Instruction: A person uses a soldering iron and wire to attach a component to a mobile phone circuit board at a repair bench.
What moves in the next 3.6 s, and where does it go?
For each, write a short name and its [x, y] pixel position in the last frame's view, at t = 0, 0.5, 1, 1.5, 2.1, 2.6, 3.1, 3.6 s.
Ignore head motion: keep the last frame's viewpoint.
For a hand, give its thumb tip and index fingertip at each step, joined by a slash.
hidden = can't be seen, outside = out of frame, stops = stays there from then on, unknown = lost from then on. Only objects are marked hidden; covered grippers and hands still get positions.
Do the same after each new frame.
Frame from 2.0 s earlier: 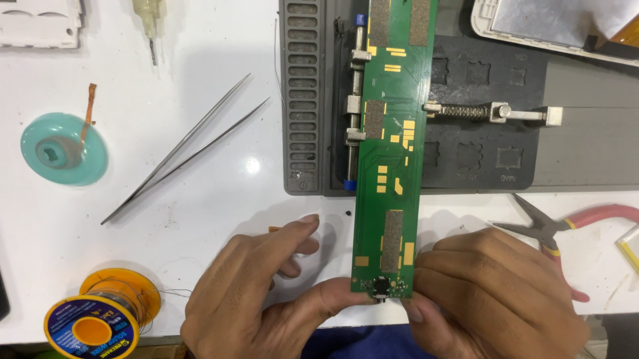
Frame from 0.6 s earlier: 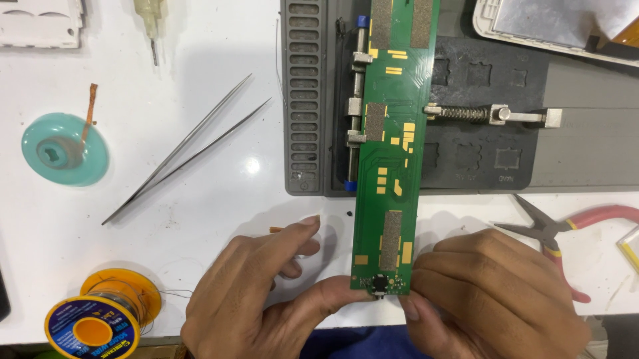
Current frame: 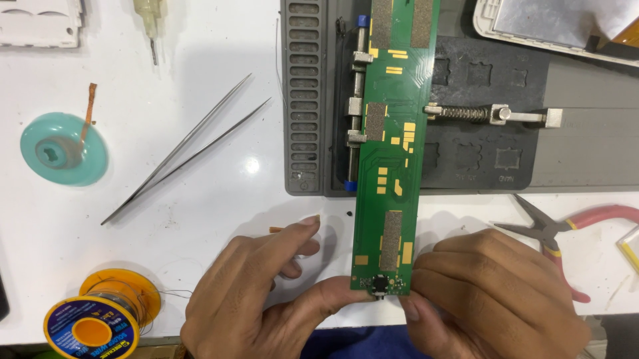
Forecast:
left hand: [372, 284]/[311, 229] [373, 282]/[311, 229] [374, 281]/[311, 228] [372, 279]/[313, 228] [365, 272]/[317, 230] [360, 263]/[324, 236] stops
right hand: [404, 293]/[403, 279] [403, 294]/[403, 279] [404, 296]/[406, 281] [401, 296]/[402, 276] [397, 286]/[398, 274] [390, 280]/[399, 278] stops

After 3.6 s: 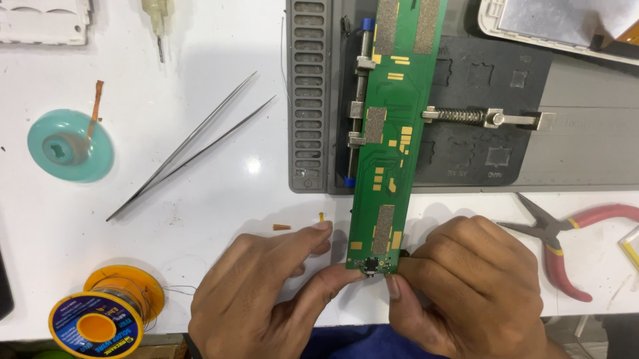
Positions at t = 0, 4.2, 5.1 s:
green circuit board: [393, 133] [378, 126] [378, 126]
left hand: [361, 261]/[325, 233] [281, 318]/[285, 299] outside

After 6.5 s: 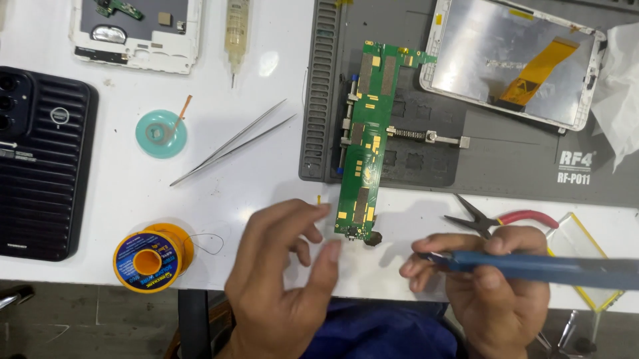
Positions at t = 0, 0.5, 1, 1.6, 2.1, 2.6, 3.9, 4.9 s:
blue utility knife: [539, 268] [499, 211] [486, 177] [500, 200] stops
left hand: [356, 253]/[346, 220] [356, 242]/[350, 205] [357, 244]/[353, 202] stops
right hand: [474, 277]/[485, 256] [394, 244]/[421, 218] [393, 230]/[415, 205] [391, 237]/[407, 223] [387, 237]/[402, 223] [385, 236]/[401, 223] [385, 234]/[397, 226] [386, 234]/[397, 227]

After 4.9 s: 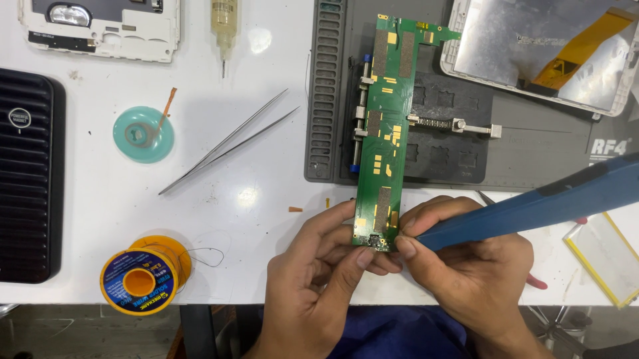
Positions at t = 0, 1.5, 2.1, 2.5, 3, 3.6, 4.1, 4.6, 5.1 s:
blue utility knife: [534, 207] [535, 209] [535, 211] [536, 212] [536, 214] [536, 213] [537, 215] [537, 212] [537, 240]
right hand: [401, 240]/[414, 231] [403, 239]/[415, 231] [403, 239]/[414, 233] [405, 238]/[415, 232] [404, 240]/[415, 232] [406, 238]/[416, 231] [405, 238]/[415, 232] [406, 238]/[416, 231] [425, 250]/[435, 225]

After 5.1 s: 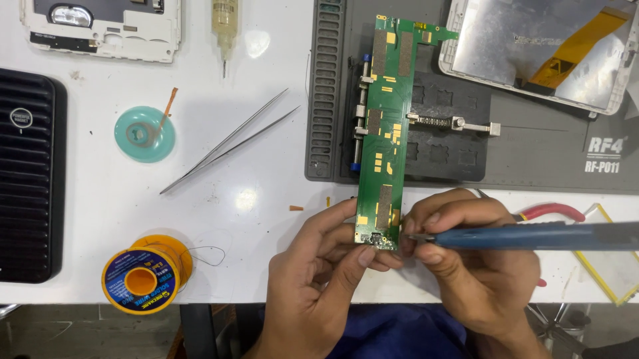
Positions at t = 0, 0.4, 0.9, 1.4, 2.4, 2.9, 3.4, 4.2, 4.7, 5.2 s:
blue utility knife: [534, 237] [527, 206] [524, 191] [524, 191] [527, 191] [526, 195] [525, 189] [535, 287] [504, 309] [517, 298]
right hand: [424, 249]/[434, 223] [418, 241]/[438, 191] [409, 244]/[420, 216] [408, 243]/[419, 220] [407, 243]/[417, 221] [406, 244]/[412, 221] [407, 240]/[414, 221] [448, 272]/[452, 262] [423, 267]/[436, 260] [419, 260]/[426, 253]

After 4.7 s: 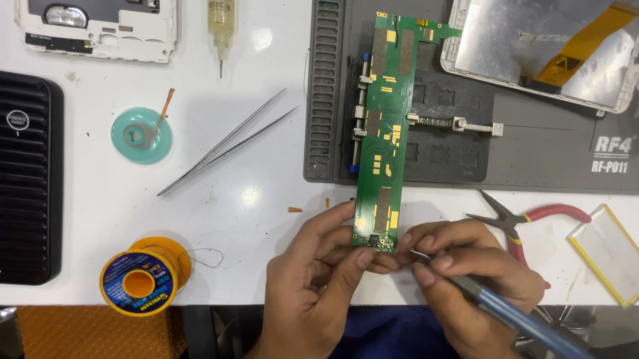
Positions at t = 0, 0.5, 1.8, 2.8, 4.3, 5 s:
blue utility knife: [509, 315] [523, 305] stops
right hand: [426, 270]/[439, 264] [422, 264]/[430, 257] stops

